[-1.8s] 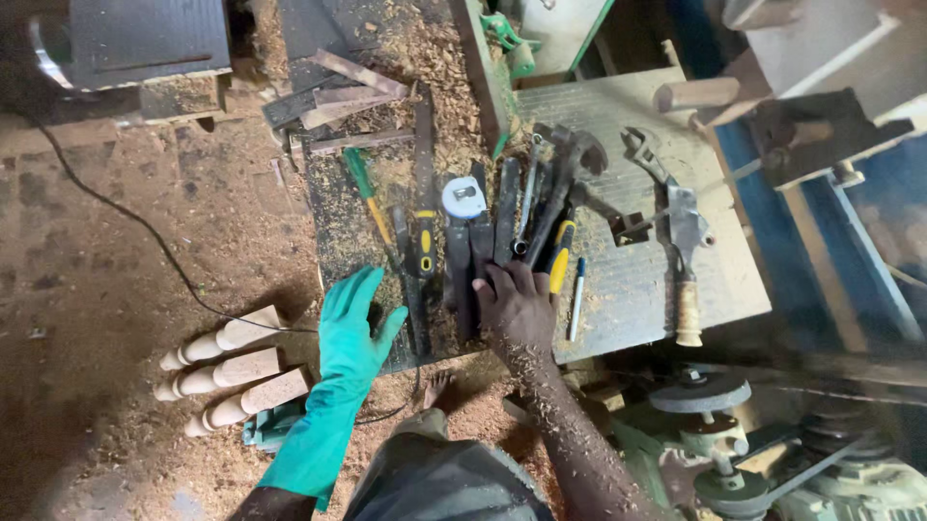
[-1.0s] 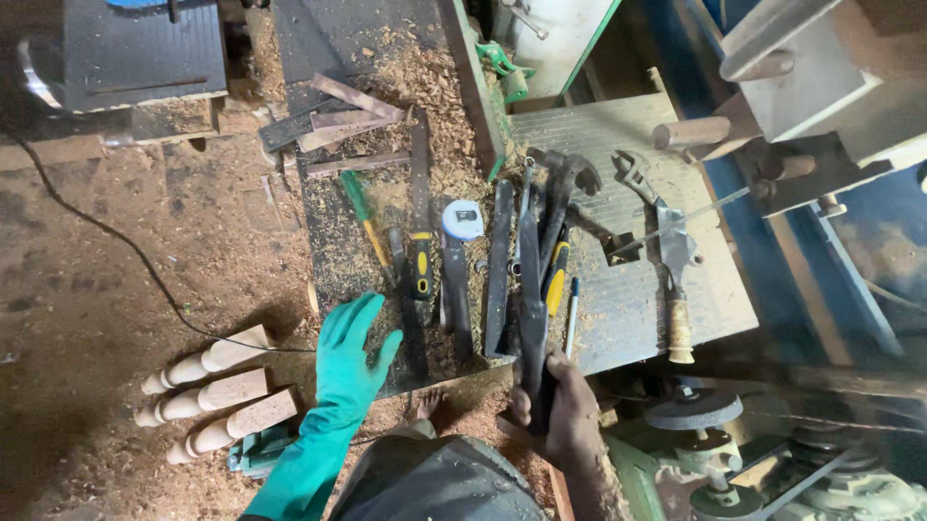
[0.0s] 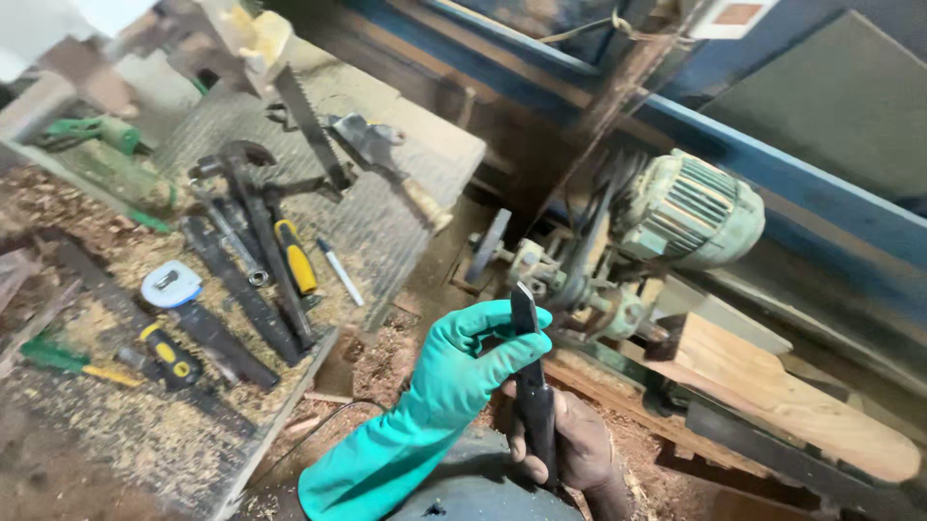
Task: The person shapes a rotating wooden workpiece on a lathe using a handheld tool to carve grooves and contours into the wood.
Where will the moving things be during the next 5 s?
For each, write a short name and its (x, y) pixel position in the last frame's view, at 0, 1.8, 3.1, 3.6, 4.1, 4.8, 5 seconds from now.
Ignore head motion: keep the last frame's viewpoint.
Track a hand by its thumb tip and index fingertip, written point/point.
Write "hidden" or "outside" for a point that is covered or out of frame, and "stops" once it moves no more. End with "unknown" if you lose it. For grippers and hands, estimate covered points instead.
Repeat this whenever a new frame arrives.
dark flat woodturning chisel with black handle: (533, 385) outside outside outside outside outside outside
left hand: (535, 348)/(540, 321) outside (824, 510)/outside (823, 509)/outside (819, 506)/outside (815, 506)/outside (812, 504)/outside
right hand: (569, 399)/(509, 390) outside outside outside outside outside outside

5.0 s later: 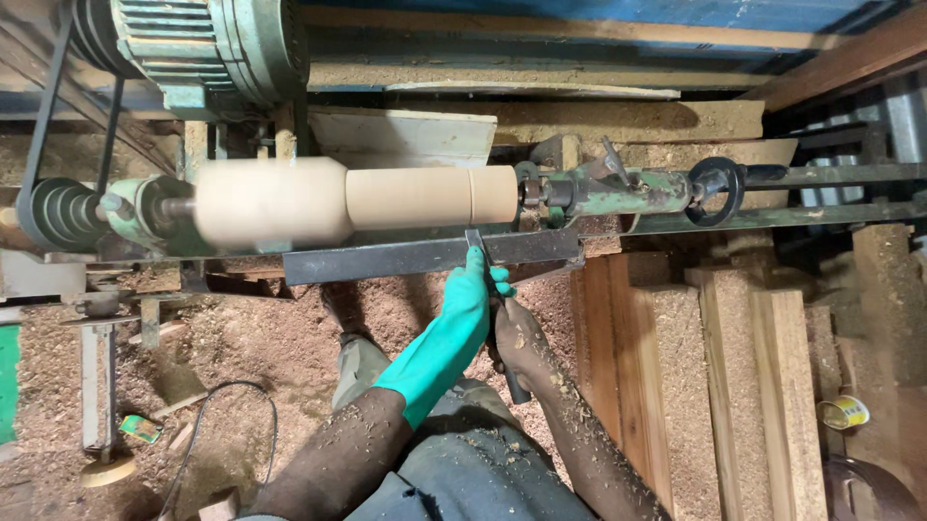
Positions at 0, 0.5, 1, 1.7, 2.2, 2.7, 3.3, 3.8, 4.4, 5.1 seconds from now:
dark flat woodturning chisel with black handle: (495, 311) (488, 315) (488, 317) (498, 311) (482, 317) (476, 316) (500, 312) (500, 308) (485, 316) (488, 316)
right hand: (498, 303)/(489, 318) (492, 304)/(482, 313) (492, 317)/(486, 317) (498, 301)/(487, 309) (483, 310)/(474, 315) (480, 310)/(472, 313) (499, 300)/(488, 307) (502, 299)/(490, 308) (485, 304)/(476, 309) (491, 303)/(480, 311)

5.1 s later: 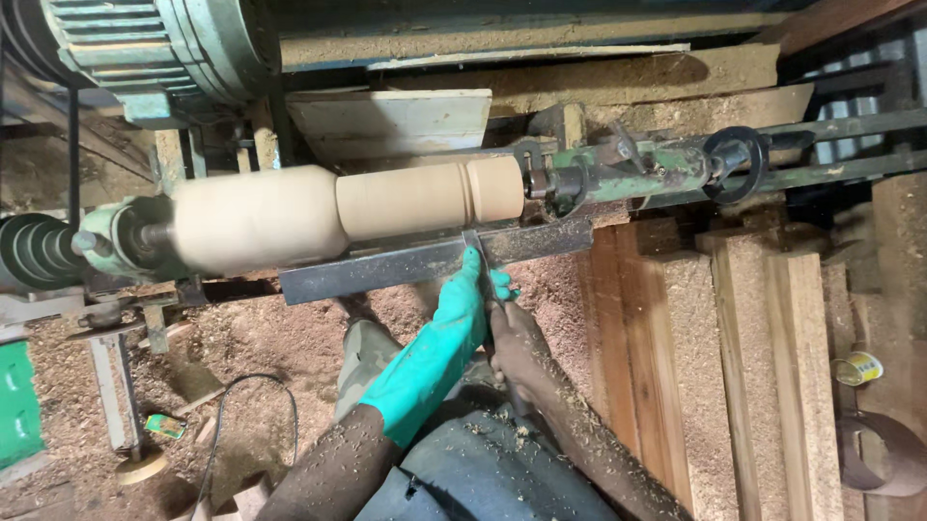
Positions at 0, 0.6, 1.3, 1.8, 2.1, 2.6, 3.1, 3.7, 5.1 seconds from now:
dark flat woodturning chisel with black handle: (492, 317) (470, 318) (499, 314) (491, 312) (491, 315) (488, 315) (486, 313) (482, 309) (486, 317)
right hand: (495, 307)/(484, 313) (474, 314)/(473, 308) (502, 312)/(491, 319) (499, 311)/(497, 299) (495, 310)/(486, 314) (492, 313)/(484, 309) (491, 303)/(479, 306) (487, 311)/(483, 300) (491, 313)/(487, 301)

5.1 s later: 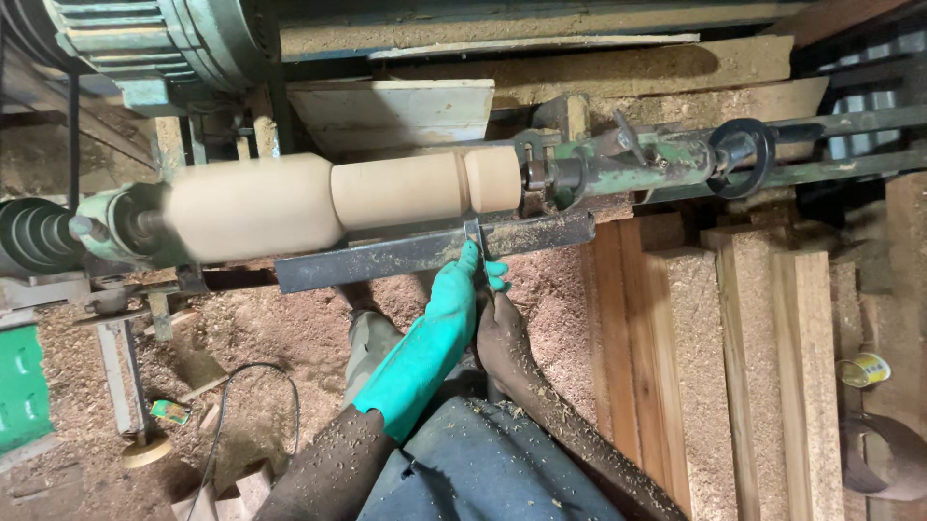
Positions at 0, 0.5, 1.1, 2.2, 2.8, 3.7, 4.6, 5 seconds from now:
dark flat woodturning chisel with black handle: (484, 307) (481, 307) (527, 319) (525, 304) (534, 300) (547, 292) (553, 299) (555, 296)
left hand: (468, 247)/(493, 263) (465, 241)/(489, 256) (514, 253)/(536, 263) (516, 245)/(541, 261) (518, 243)/(543, 260) (531, 236)/(551, 254) (524, 243)/(551, 259) (521, 239)/(551, 255)
right hand: (489, 303)/(485, 291) (483, 296)/(478, 300) (533, 311)/(518, 316) (529, 305)/(520, 297) (543, 302)/(540, 275) (553, 289)/(538, 284) (560, 292)/(546, 302) (558, 286)/(547, 301)

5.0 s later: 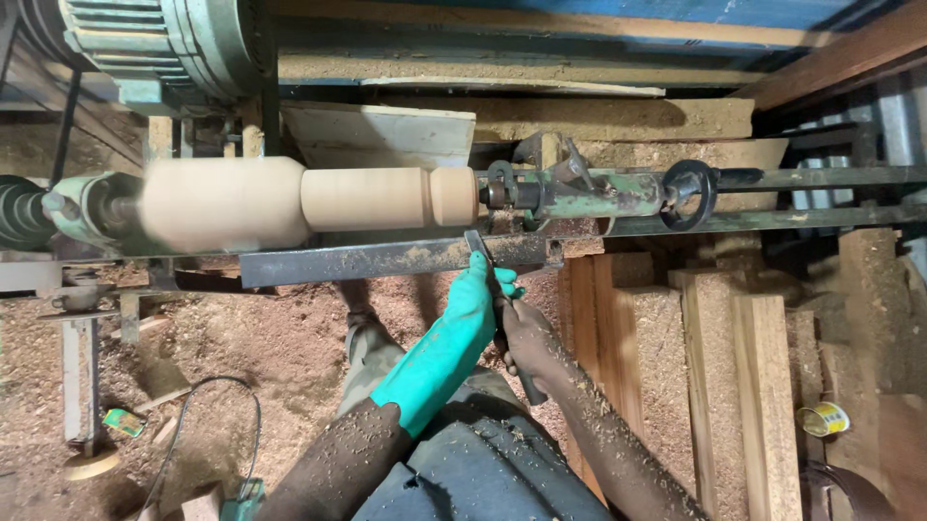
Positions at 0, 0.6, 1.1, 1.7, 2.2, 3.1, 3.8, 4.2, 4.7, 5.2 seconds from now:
dark flat woodturning chisel with black handle: (503, 314) (486, 310) (496, 310) (499, 309) (500, 301) (356, 348) (316, 340) (310, 337) stops
left hand: (476, 256)/(505, 274) (473, 251)/(500, 269) (480, 249)/(504, 272) (478, 250)/(504, 272) (475, 245)/(503, 266) (333, 298)/(363, 295) (307, 275)/(331, 291) stops
right hand: (503, 302)/(493, 317) (495, 310)/(484, 312) (502, 304)/(492, 306) (504, 303)/(493, 310) (502, 292)/(491, 308) (358, 354)/(362, 357) (318, 341)/(322, 339) (309, 337)/(308, 341) (307, 335)/(308, 338) (299, 334)/(299, 339)

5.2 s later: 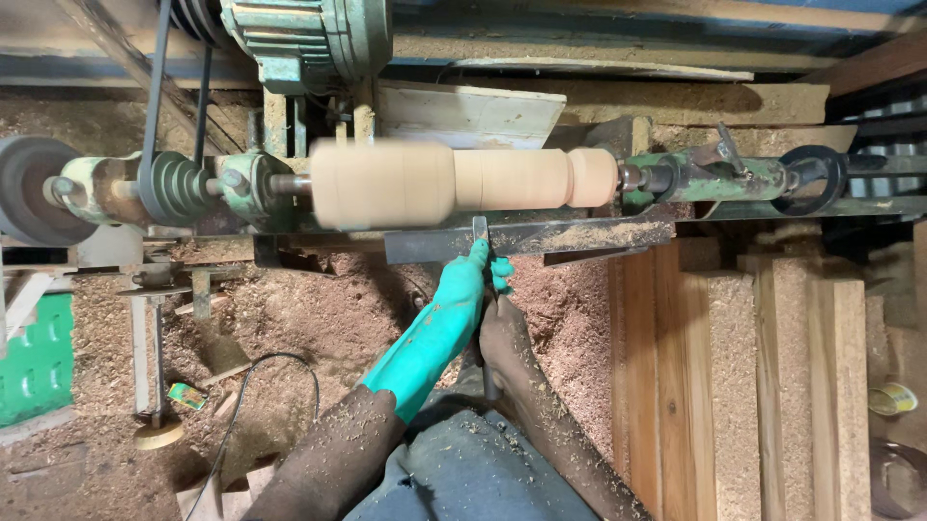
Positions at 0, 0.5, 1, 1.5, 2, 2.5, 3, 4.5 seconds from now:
dark flat woodturning chisel with black handle: (487, 301) (486, 301) (504, 300) (498, 301) (487, 305) (501, 306) (506, 300) (498, 305)
right hand: (493, 299)/(482, 305) (494, 299)/(486, 305) (505, 280)/(495, 302) (503, 288)/(492, 303) (494, 302)/(482, 314) (507, 294)/(496, 305) (511, 291)/(507, 310) (504, 291)/(493, 305)

